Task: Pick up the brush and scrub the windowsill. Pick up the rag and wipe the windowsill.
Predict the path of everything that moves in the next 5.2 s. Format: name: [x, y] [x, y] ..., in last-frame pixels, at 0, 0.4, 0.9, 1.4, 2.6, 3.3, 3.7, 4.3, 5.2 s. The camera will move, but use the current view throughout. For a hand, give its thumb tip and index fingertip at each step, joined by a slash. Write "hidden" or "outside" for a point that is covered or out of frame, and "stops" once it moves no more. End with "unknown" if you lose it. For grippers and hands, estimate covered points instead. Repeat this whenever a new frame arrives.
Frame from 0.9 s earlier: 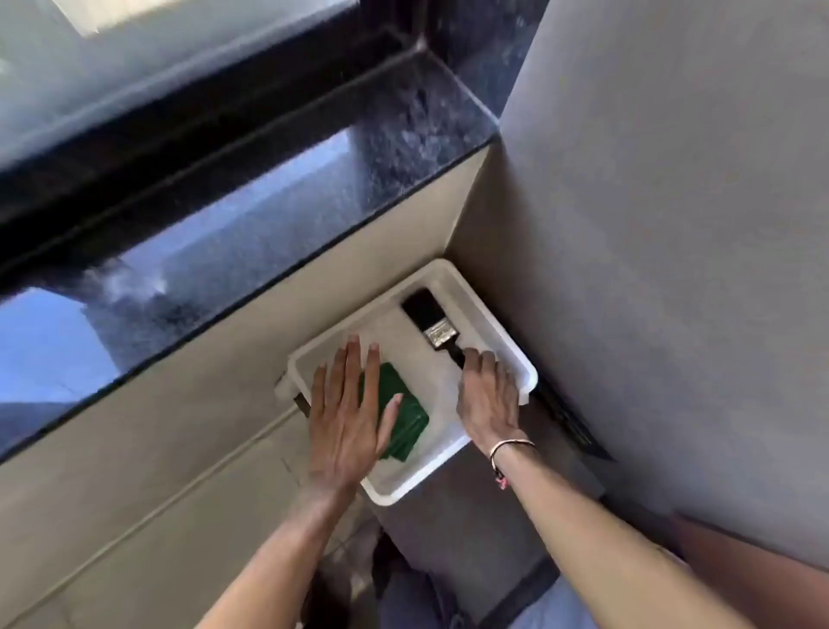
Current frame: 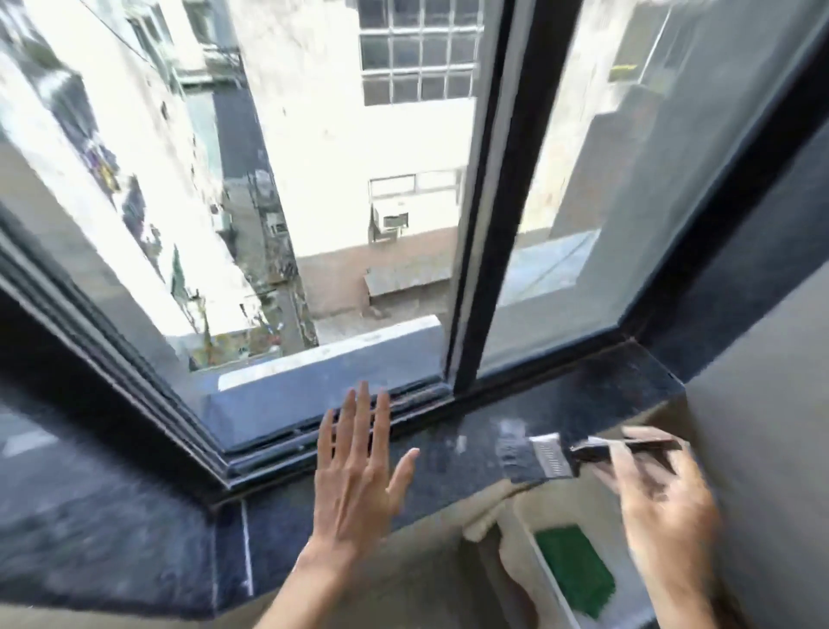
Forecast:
black paintbrush: [560, 457] [419, 368] [423, 362] [482, 362] [611, 509] stops
green rag: [575, 568] [575, 568] [575, 568] [575, 568] [575, 576] [523, 481] [406, 386] [332, 418] [464, 435]
left hand: [410, 450]/[378, 400] [339, 464]/[306, 425] [333, 469]/[303, 426] [377, 444]/[340, 394] [576, 546]/[567, 534] [518, 458]/[514, 440] [302, 453]/[286, 443] [276, 494]/[261, 447] [333, 475]/[316, 433]
right hand: [614, 447]/[626, 441] [418, 349]/[425, 342] [424, 346]/[430, 340] [539, 377]/[551, 380] [635, 545]/[637, 532] [542, 489]/[522, 465] [417, 411]/[406, 365] [315, 438]/[316, 401] [468, 440]/[467, 409]

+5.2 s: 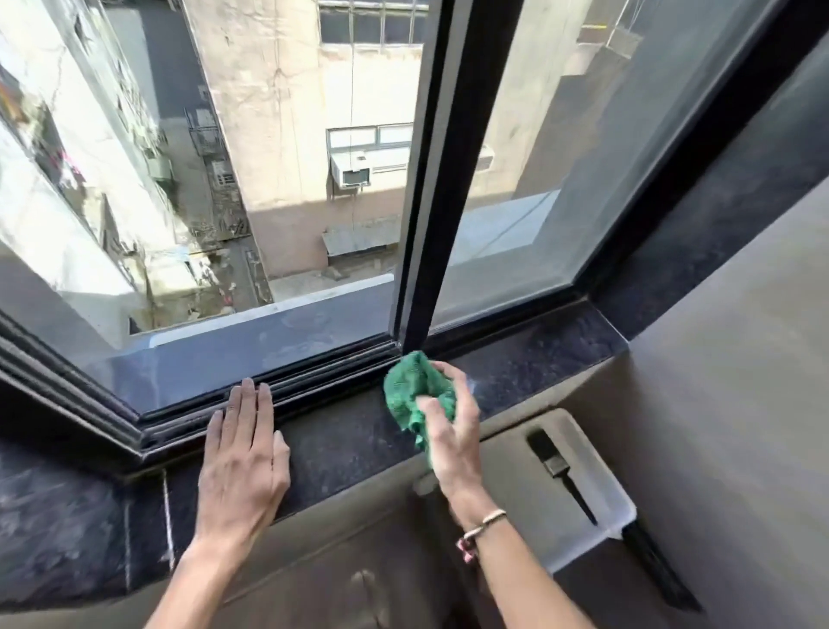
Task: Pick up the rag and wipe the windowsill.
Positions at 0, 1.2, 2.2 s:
green rag: [417, 396] [493, 353] [494, 367]
left hand: [275, 441]/[257, 397] [277, 430]/[272, 390] [282, 440]/[269, 399]
right hand: [420, 401]/[421, 369] [485, 370]/[495, 359] [469, 392]/[483, 356]

